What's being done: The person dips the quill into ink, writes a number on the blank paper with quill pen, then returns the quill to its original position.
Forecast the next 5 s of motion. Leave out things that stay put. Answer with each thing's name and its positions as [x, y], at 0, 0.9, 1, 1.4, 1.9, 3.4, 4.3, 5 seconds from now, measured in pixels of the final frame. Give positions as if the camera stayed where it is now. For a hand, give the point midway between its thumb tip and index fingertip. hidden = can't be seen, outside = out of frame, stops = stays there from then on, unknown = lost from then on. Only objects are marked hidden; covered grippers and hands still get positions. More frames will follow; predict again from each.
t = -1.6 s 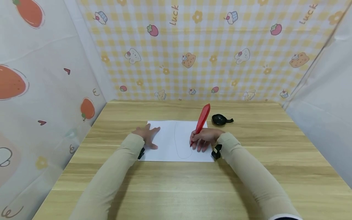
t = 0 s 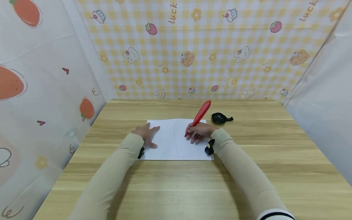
red feather quill pen: [199, 117] [196, 117] [195, 118] [193, 118] [191, 119] [188, 120] [187, 121] [190, 118]
right hand: [185, 133] [181, 134] [180, 134] [179, 135] [177, 136] [175, 138] [173, 140] [177, 136]

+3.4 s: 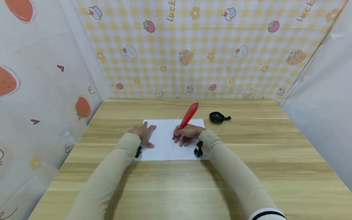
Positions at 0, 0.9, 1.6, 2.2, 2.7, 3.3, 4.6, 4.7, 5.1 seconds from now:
red feather quill pen: [186, 119] [185, 120] [188, 117] [199, 115] [211, 113] [225, 114] [233, 121] [231, 120] [228, 127]
right hand: [173, 137] [171, 139] [175, 135] [186, 132] [195, 127] [206, 118] [224, 116] stops

